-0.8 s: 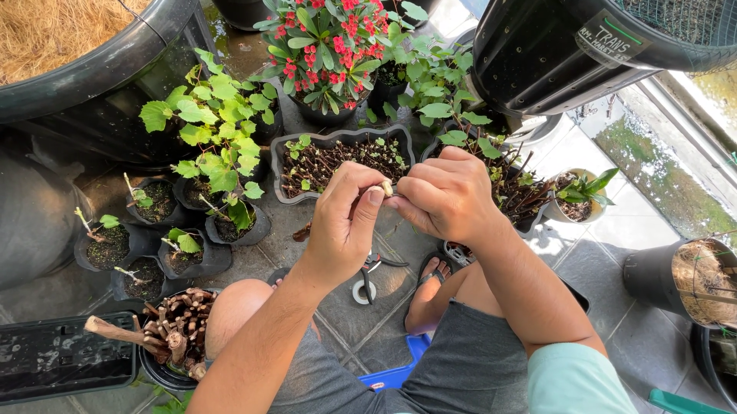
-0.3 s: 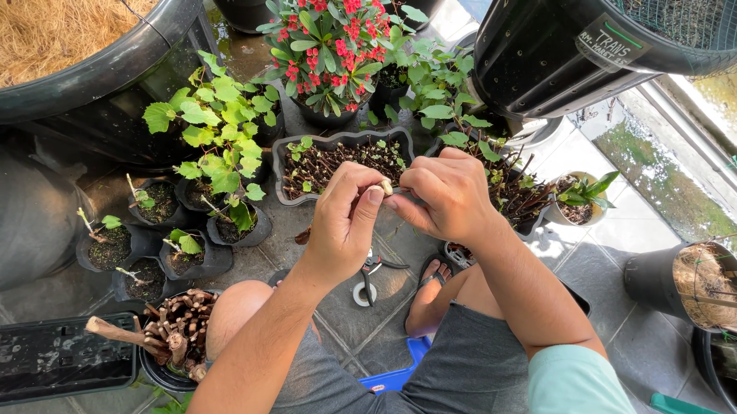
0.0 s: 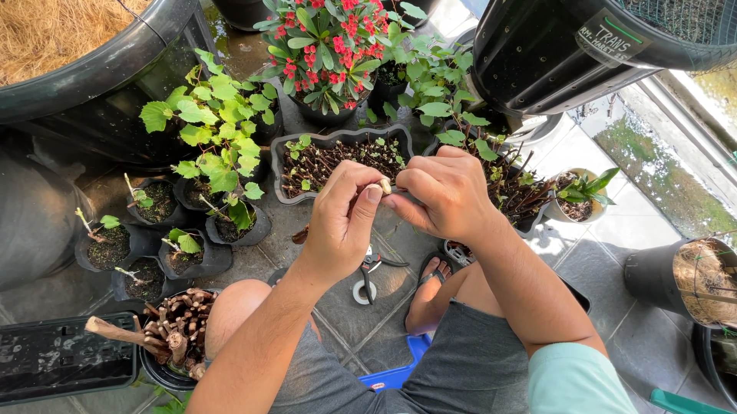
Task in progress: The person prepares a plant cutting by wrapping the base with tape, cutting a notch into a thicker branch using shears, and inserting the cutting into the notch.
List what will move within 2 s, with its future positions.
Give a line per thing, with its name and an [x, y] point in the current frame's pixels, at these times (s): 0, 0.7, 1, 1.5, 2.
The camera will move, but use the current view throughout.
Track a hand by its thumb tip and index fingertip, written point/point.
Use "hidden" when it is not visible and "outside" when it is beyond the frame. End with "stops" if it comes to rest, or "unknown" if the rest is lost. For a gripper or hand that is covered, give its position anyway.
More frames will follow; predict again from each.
woody branch cutting with pale tip: [383, 186] [380, 185] [378, 181] [361, 167] [364, 169]
left hand: [371, 183]/[387, 183] [367, 181]/[380, 187] [366, 176]/[380, 181] [348, 166]/[364, 168] [355, 169]/[363, 171]
right hand: [387, 199]/[402, 190] [382, 198]/[397, 192] [382, 193]/[396, 191] [375, 178]/[384, 166] [376, 174]/[388, 150]

